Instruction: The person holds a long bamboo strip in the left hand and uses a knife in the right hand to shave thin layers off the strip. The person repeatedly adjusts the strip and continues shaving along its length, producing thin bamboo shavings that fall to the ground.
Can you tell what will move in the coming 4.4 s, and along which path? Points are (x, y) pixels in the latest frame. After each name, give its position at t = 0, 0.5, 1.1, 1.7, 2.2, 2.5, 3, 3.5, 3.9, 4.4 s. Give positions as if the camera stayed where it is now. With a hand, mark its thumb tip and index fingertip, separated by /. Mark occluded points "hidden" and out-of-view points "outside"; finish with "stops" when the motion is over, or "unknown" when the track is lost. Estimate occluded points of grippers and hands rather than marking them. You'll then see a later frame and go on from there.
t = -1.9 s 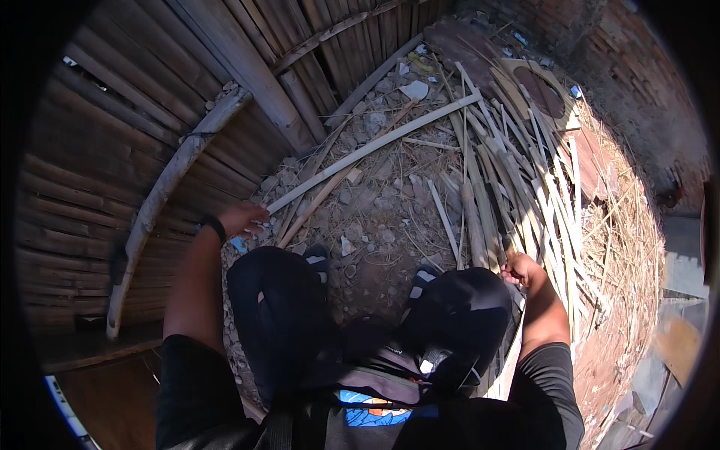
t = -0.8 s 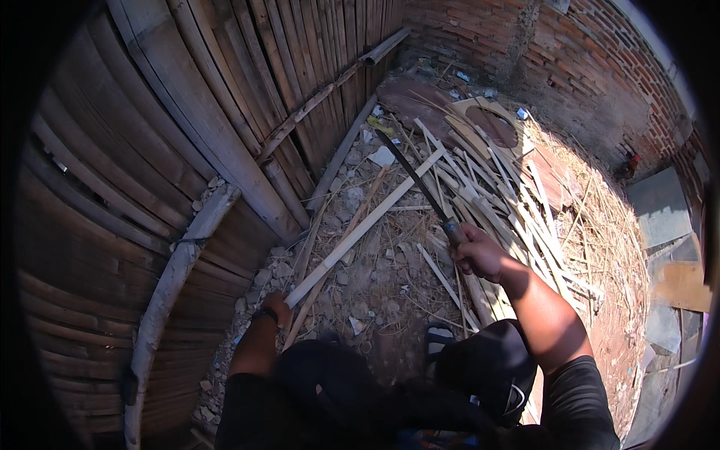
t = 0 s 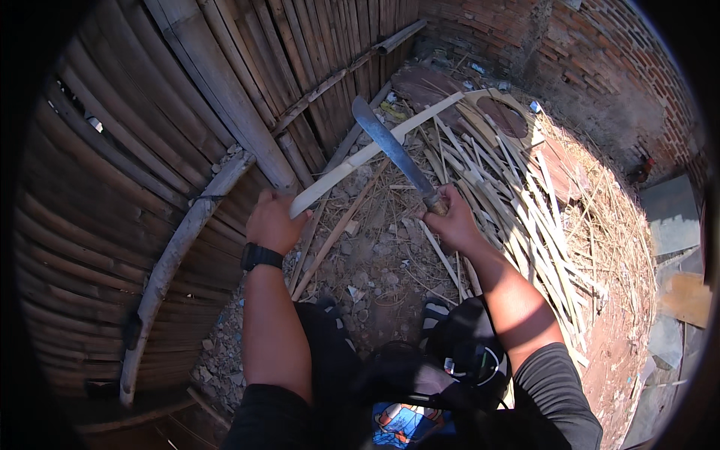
long pale bamboo strip: (377, 146) (409, 134) (422, 119) (425, 148) (426, 152) (424, 154) (420, 156) (425, 159) (423, 157) (427, 154)
machete with wooden handle: (401, 159) (373, 178) (379, 170) (443, 137) (408, 161) (433, 152) (390, 177) (398, 174) (391, 178) (422, 158)
left hand: (308, 212)/(291, 202) (316, 216)/(305, 206) (335, 208)/(322, 201) (347, 218)/(332, 211) (349, 220)/(335, 212) (346, 218)/(332, 210) (337, 219)/(324, 207) stops
right hand: (422, 210)/(434, 195) (421, 211)/(426, 188) (427, 211)/(428, 194) (454, 188)/(461, 178) (443, 205)/(447, 191) (448, 203)/(452, 188) (435, 214)/(437, 199) (439, 211)/(440, 196) (437, 214)/(439, 197) (447, 204)/(453, 190)

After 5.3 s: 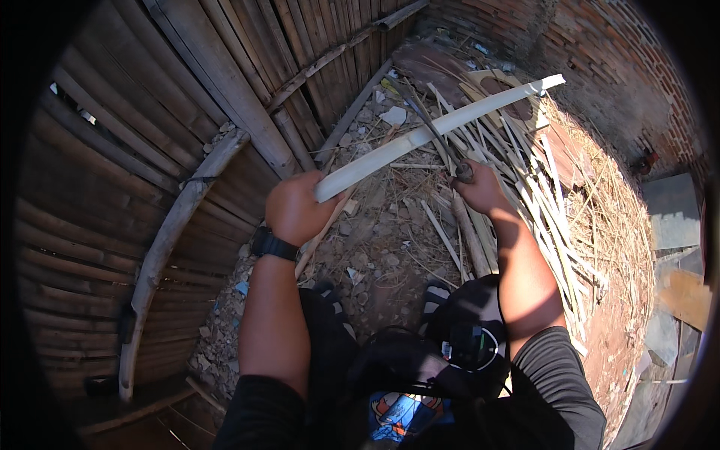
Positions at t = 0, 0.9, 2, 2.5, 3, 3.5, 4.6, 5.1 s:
long pale bamboo strip: (436, 127) (420, 147) (445, 136) (422, 124) (401, 122) (370, 121) (371, 115) (387, 132)
machete with wooden handle: (432, 130) (451, 137) (415, 142) (432, 130) (414, 152) (404, 161) (380, 185) (396, 190)
left hand: (340, 195)/(325, 184) (356, 197)/(352, 185) (358, 200)/(340, 187) (348, 199)/(330, 193) (388, 191)/(385, 209) (403, 206)/(387, 204) (383, 209)/(364, 211) (406, 206)/(381, 211)
right hand: (453, 182)/(458, 171) (454, 184)/(461, 176) (446, 189)/(449, 176) (447, 181)/(455, 171) (407, 172)/(401, 182) (400, 169)/(387, 184) (490, 395)/(468, 364) (431, 413)/(461, 374)

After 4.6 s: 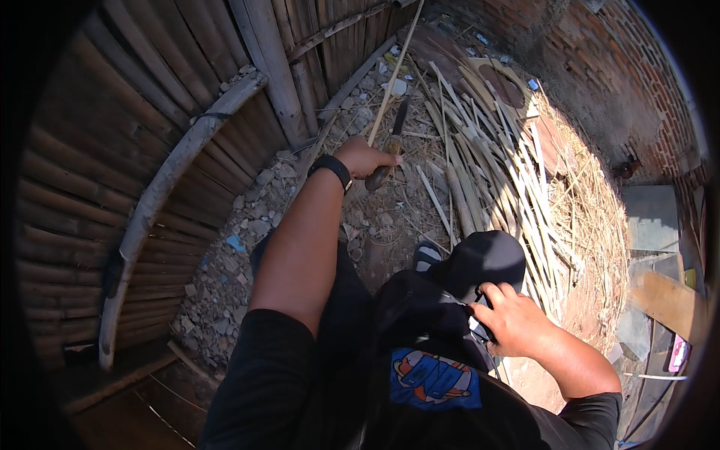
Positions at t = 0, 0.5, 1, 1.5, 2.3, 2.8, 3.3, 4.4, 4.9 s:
long pale bamboo strip: (395, 74) (412, 88) (416, 73) (408, 68) (415, 70) (414, 66) (403, 65) (422, 71) (419, 65)
machete with wooden handle: (395, 137) (412, 141) (411, 138) (404, 135) (401, 142) (398, 140) (392, 138) (407, 140) (406, 130)
left hand: (397, 158)/(375, 160) (422, 154)/(395, 159) (421, 155)/(395, 158) (414, 154)/(390, 156) (402, 161)/(385, 159) (398, 159)/(378, 159) (392, 158)/(373, 158) (399, 163)/(382, 158) (407, 163)/(389, 153)
right hand: (495, 338)/(475, 306) (447, 351)/(468, 316) (448, 326)/(450, 301) (513, 356)/(506, 341) (516, 406)/(526, 393) outside outside/(373, 448) (352, 441)/(330, 417) (392, 139)/(380, 151)

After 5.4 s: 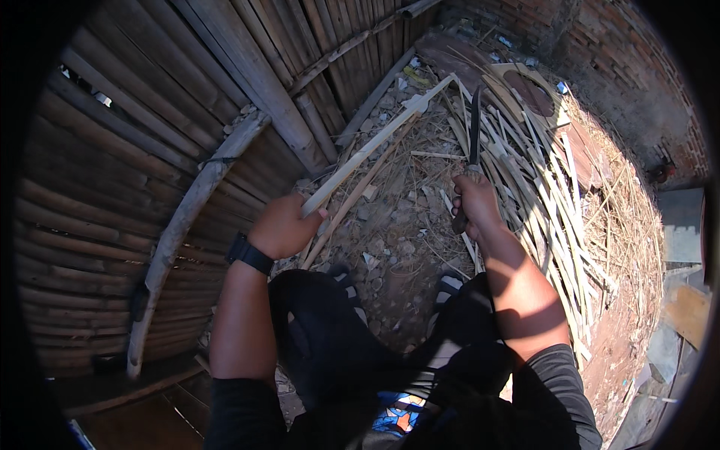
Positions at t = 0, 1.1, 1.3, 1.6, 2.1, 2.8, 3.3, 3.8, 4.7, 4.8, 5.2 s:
long pale bamboo strip: (380, 138) (332, 192) (326, 167) (290, 182) (277, 181) (277, 185) (277, 188) (274, 188) (270, 187) (267, 184) (274, 184)
machete with wooden handle: (474, 155) (328, 122) (325, 103) (319, 177) (368, 165) (364, 174) (388, 182) (380, 177) (378, 178) (362, 174) (386, 178)
left hand: (322, 213)/(307, 214) (152, 334)/(152, 177) (133, 208)/(155, 149) (88, 197)/(114, 195) (103, 181)/(130, 182) (95, 193)/(123, 194) (98, 194)/(124, 188) (97, 201)/(125, 194) (99, 200)/(121, 190) stops
right hand: (453, 177)/(461, 183) (362, 188)/(371, 163) (371, 178)/(385, 149) (366, 234)/(377, 213) (379, 223)/(389, 206) (375, 236)/(381, 219) (393, 226)/(400, 216) (383, 230)/(391, 217) (381, 230)/(388, 217) (372, 234)/(378, 220) (388, 227)/(395, 216)

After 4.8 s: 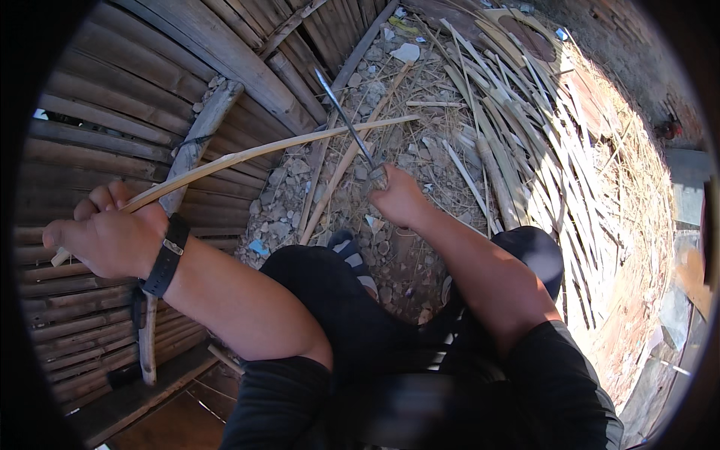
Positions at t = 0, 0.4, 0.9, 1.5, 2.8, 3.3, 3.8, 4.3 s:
long pale bamboo strip: (234, 159) (241, 157) (240, 157) (237, 166) (228, 198) (225, 198) stops
machete with wooden handle: (352, 130) (380, 132) (401, 138) (329, 131) (257, 193) (286, 169) (326, 153) (309, 157)
left hand: (53, 234)/(75, 208) (52, 229)/(76, 206) (44, 235)/(64, 209) (41, 259)/(60, 253) unknown
right hand: (371, 196)/(376, 180) (388, 186)/(395, 173) (399, 186)/(408, 177) (364, 199)/(369, 177) (333, 239)/(331, 207) (346, 225)/(343, 197) (351, 219)/(354, 196) (338, 220)/(345, 197)

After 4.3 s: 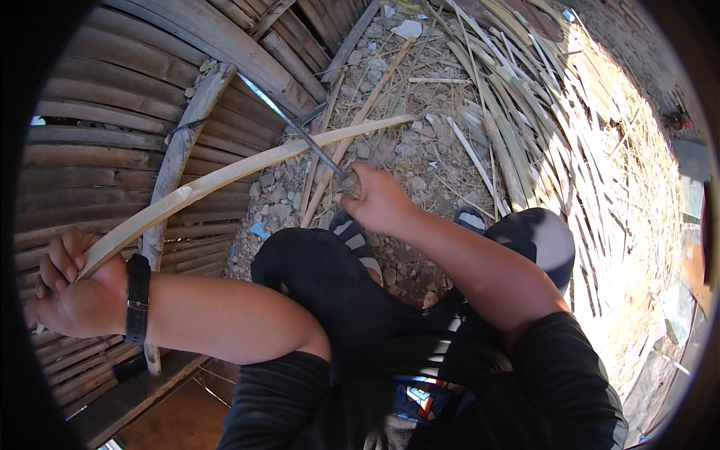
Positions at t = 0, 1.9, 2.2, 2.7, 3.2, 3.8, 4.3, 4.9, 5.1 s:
long pale bamboo strip: (210, 182) (215, 173) (213, 176) (214, 181) (224, 188) (216, 178) (215, 176) stops
machete with wooden handle: (304, 135) (269, 145) (371, 133) (356, 127) (280, 137) (290, 132) (260, 142) (285, 138) (286, 138)
right hand: (336, 199)/(343, 176) (339, 198)/(340, 174) (373, 185)/(381, 178) (363, 189)/(368, 174) (357, 198)/(349, 166) (327, 202)/(332, 176) (321, 206)/(322, 169) (330, 205)/(333, 178) (331, 205)/(335, 176)

